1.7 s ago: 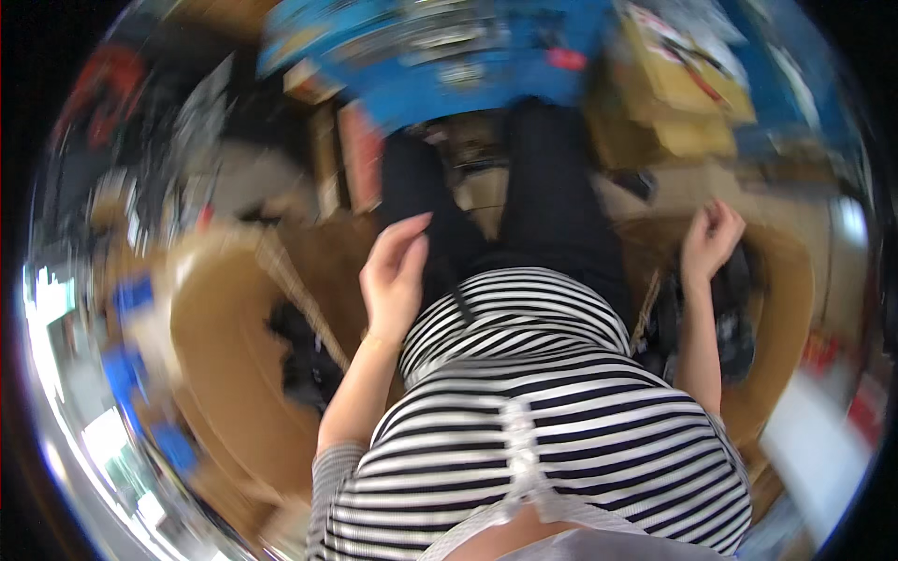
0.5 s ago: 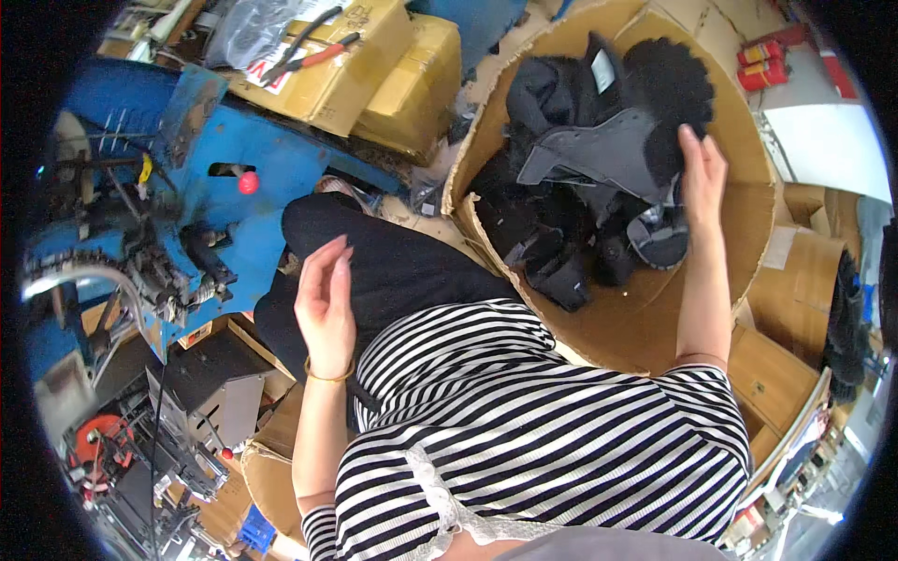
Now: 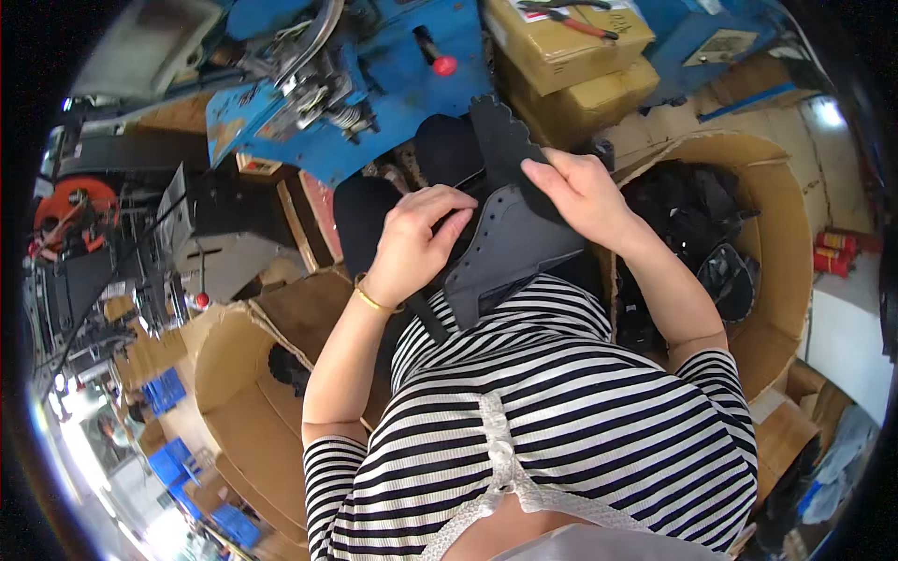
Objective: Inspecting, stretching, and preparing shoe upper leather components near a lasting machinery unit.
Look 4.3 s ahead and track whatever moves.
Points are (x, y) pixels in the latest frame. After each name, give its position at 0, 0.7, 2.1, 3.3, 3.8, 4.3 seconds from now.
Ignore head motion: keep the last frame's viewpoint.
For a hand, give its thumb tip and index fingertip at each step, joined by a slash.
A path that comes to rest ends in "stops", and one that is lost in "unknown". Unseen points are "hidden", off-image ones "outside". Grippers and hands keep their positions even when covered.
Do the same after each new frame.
black leather boot upper: (514, 217) (481, 196) (352, 112) (350, 116) (344, 125) (323, 128)
left hand: (468, 215)/(474, 207) (434, 258)/(439, 229) (288, 100)/(294, 116) (288, 99)/(300, 118) (296, 99)/(296, 124) (281, 101)/(287, 121)
right hand: (531, 179)/(540, 181) (521, 185)/(513, 180) (398, 59)/(386, 71) (391, 71)/(387, 80) (388, 80)/(379, 94) (354, 81)/(351, 92)

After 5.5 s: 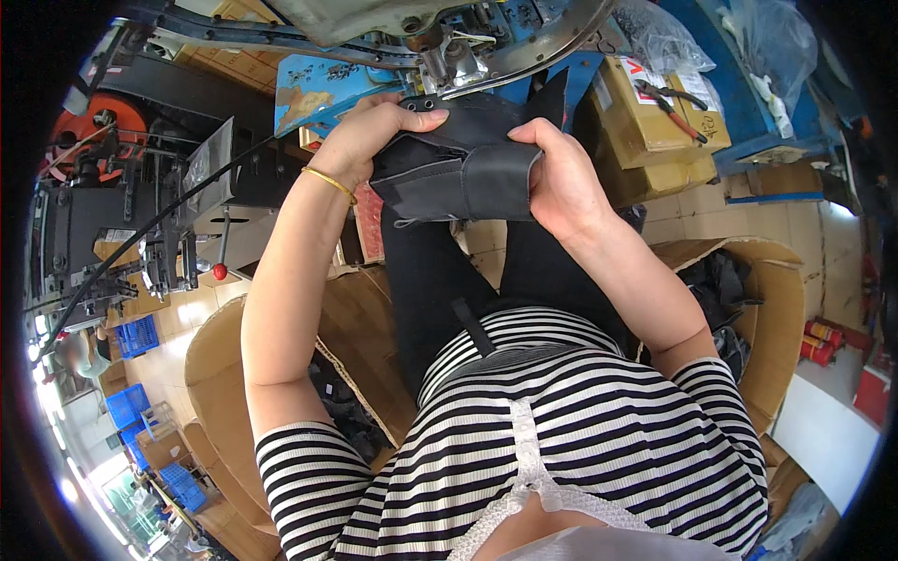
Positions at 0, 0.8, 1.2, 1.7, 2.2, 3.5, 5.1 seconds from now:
black leather boot upper: (463, 154) (451, 155) (448, 156) (443, 157) (435, 155) (422, 159) (439, 297)
left hand: (446, 113)/(397, 101) (433, 109)/(421, 116) (432, 112)/(421, 122) (428, 113)/(422, 123) (427, 101)/(414, 111) (426, 96)/(425, 93) (427, 315)/(421, 307)
right hand: (514, 127)/(503, 135) (492, 132)/(485, 134) (487, 125)/(479, 130) (484, 133)/(480, 133) (448, 136)/(444, 131) (437, 135)/(442, 133) (450, 294)/(442, 285)

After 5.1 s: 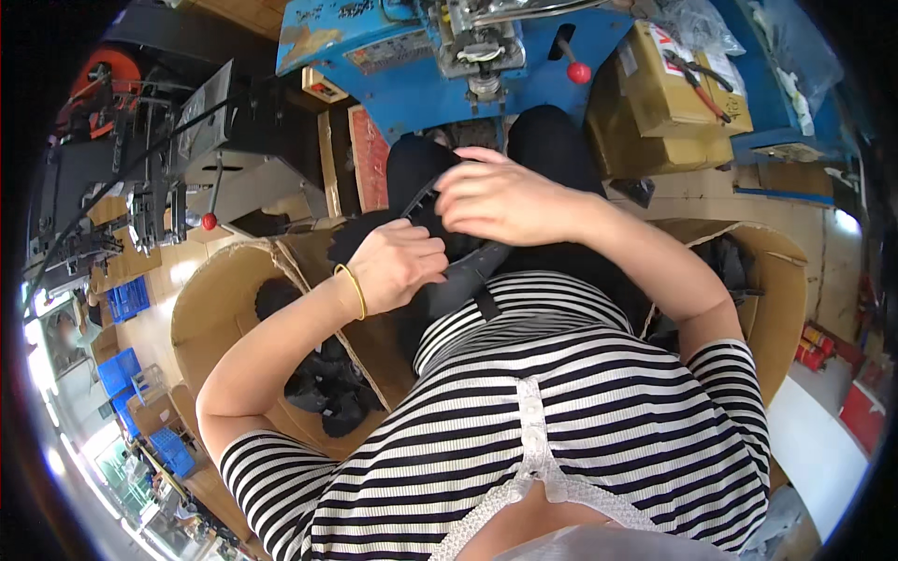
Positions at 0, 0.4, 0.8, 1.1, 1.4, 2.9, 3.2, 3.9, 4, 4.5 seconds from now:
left hand: (430, 266)/(424, 256) (441, 298)/(432, 288) (468, 285)/(449, 274) (468, 277)/(449, 267) (471, 285)/(451, 277) (481, 199)/(482, 201) (466, 203)/(472, 203) (465, 200)/(470, 202) (461, 199)/(467, 201) (456, 201)/(451, 194)
right hand: (460, 241)/(451, 231) (499, 271)/(482, 278) (508, 258)/(479, 263) (503, 285)/(481, 258) (498, 293)/(482, 265) (491, 299)/(475, 274) (476, 308)/(459, 286) (488, 247)/(477, 219) (498, 200)/(494, 180) (484, 198)/(485, 197)

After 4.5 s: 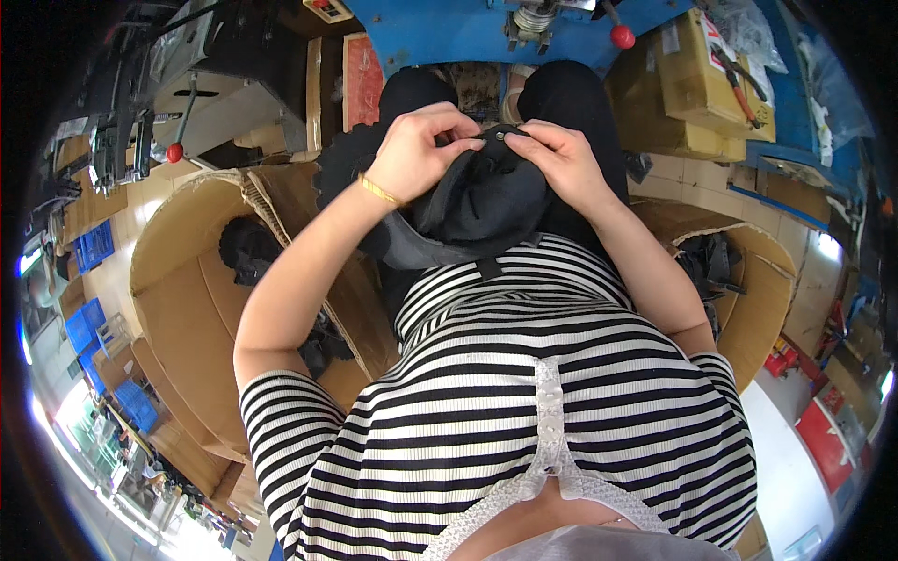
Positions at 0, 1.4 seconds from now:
black leather boot upper: (456, 199) (508, 141)
left hand: (475, 140)/(471, 131) (489, 200)/(487, 193)
right hand: (510, 143)/(507, 141) (744, 100)/(744, 68)

